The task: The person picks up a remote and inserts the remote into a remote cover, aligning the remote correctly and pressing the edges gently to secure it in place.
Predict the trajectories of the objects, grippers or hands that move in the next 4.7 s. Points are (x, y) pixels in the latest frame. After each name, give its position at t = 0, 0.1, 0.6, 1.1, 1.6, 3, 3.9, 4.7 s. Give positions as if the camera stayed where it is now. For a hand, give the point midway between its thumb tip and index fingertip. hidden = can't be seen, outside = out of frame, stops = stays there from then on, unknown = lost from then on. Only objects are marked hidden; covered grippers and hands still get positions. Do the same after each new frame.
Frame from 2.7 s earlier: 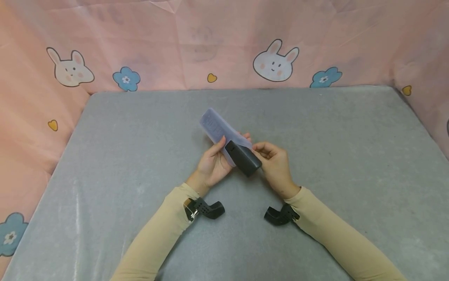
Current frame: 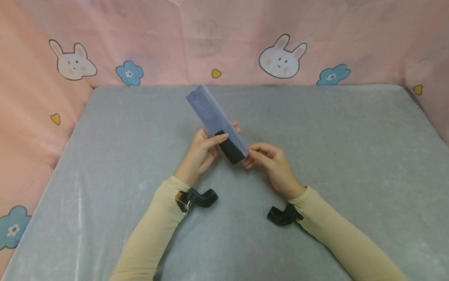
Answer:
black remote control: (219, 127) (220, 129) (223, 129) (221, 130) (221, 131) (250, 155) (267, 140) (274, 136)
translucent silicone remote cover: (217, 123) (219, 125) (222, 126) (220, 127) (221, 127) (250, 151) (268, 137) (274, 134)
left hand: (234, 127) (237, 129) (240, 131) (237, 129) (238, 131) (259, 162) (262, 161) (258, 158)
right hand: (253, 152) (253, 152) (252, 152) (250, 153) (249, 155) (259, 143) (272, 133) (278, 128)

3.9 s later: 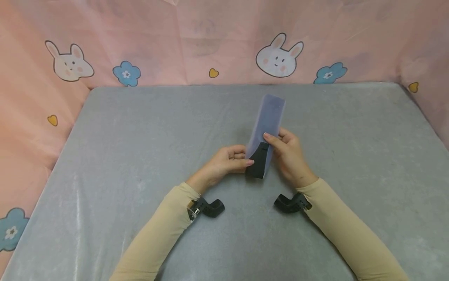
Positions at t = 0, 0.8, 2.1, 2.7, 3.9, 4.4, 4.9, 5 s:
black remote control: (265, 139) (271, 135) (267, 141) (272, 141) (277, 136) (278, 133) (269, 134) (268, 135)
translucent silicone remote cover: (265, 136) (272, 133) (267, 138) (272, 139) (277, 135) (278, 132) (269, 134) (268, 134)
left hand: (260, 160) (256, 157) (258, 163) (259, 175) (260, 169) (271, 174) (270, 166) (271, 165)
right hand: (270, 132) (276, 127) (271, 130) (276, 129) (284, 125) (284, 123) (278, 129) (276, 129)

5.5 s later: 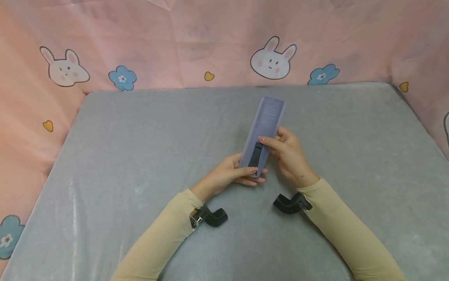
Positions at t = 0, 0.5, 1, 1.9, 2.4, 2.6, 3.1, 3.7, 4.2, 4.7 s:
left hand: (265, 162) (266, 164) (264, 166) (264, 163) (267, 165) (263, 166) (255, 171) (256, 172) (257, 170) (256, 174)
right hand: (266, 132) (272, 126) (275, 124) (268, 133) (263, 134) (270, 127) (273, 126) (277, 126) (276, 128) (270, 131)

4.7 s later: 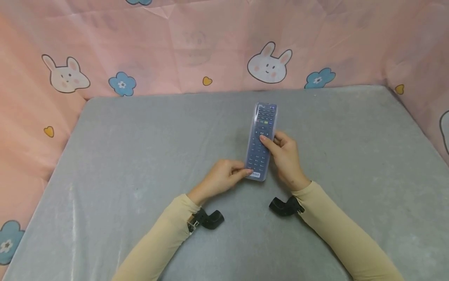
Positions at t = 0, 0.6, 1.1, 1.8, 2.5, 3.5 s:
black remote control: (261, 142) (265, 139) (267, 139) (249, 146) (240, 149) (238, 154)
translucent silicone remote cover: (261, 142) (265, 139) (267, 139) (249, 146) (240, 149) (238, 154)
left hand: (254, 176) (254, 178) (255, 175) (253, 161) (245, 160) (239, 161)
right hand: (267, 134) (273, 131) (273, 131) (257, 143) (251, 155) (250, 160)

